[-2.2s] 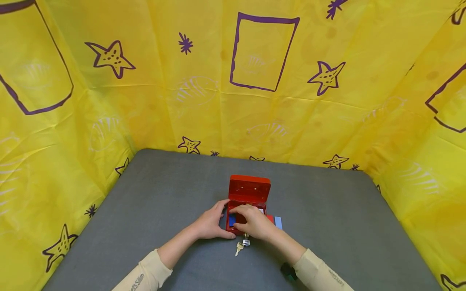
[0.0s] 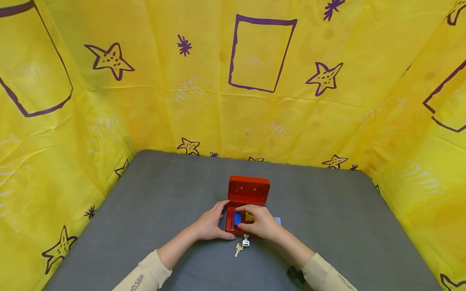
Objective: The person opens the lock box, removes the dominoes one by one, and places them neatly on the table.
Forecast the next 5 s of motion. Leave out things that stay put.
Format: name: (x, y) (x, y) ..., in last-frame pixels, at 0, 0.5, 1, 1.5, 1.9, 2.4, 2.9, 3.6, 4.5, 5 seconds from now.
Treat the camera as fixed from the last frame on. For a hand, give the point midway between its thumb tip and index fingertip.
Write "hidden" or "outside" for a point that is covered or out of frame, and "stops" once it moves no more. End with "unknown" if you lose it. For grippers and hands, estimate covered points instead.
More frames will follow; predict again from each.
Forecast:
dark blue domino: (237, 218) (241, 218) (246, 216) (253, 216) (262, 215) (270, 217) (279, 220) (286, 221) stops
right hand: (234, 220) (238, 220) (243, 219) (250, 218) (259, 217) (267, 219) (276, 221) (284, 222) (284, 226) (284, 226)

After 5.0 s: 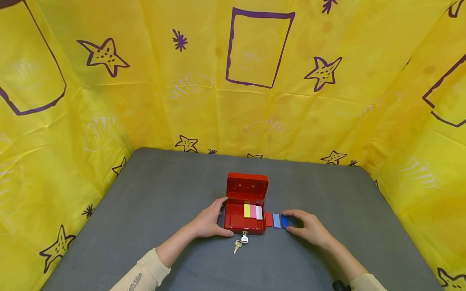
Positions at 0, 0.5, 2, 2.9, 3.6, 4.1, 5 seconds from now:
right hand: (282, 223) (282, 222) (276, 217) (264, 211) (252, 211) (246, 213) (242, 216)

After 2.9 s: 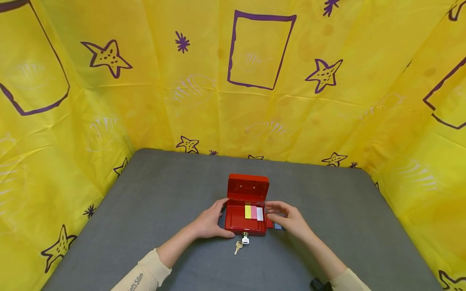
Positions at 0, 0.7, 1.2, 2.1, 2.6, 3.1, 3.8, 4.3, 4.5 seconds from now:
right hand: (265, 212) (253, 211) (247, 214) (242, 217) (240, 220) (239, 222) (235, 224) stops

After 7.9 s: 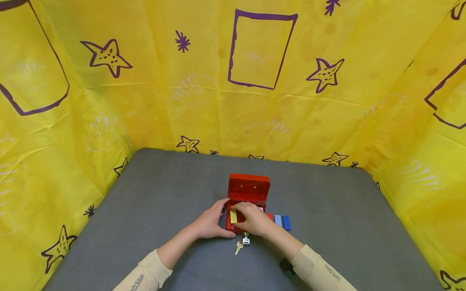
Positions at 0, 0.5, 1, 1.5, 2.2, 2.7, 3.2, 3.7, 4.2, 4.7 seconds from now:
yellow domino: (234, 216) (233, 216) (233, 216) (235, 217) (236, 217) (237, 218) (241, 217) (248, 215) (257, 214) (265, 216)
right hand: (229, 219) (228, 218) (228, 219) (229, 218) (231, 219) (233, 220) (237, 219) (244, 218) (253, 216) (261, 218)

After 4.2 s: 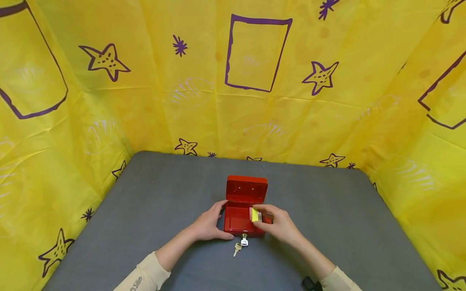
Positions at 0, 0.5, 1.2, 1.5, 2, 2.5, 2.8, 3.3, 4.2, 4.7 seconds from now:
yellow domino: (255, 215) (262, 217) (275, 219) (281, 219) (289, 219) (295, 220) (295, 221) stops
right hand: (251, 217) (259, 219) (272, 221) (277, 221) (286, 222) (293, 222) (293, 223) (290, 225) (290, 225) (292, 221)

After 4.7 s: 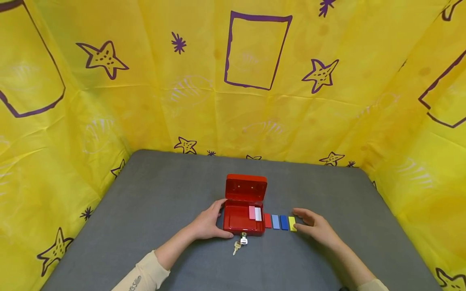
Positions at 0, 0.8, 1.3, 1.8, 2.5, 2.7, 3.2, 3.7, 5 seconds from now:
right hand: (292, 219) (288, 215) (279, 214) (270, 211) (254, 207) (251, 207) (248, 206) (244, 207) (238, 215)

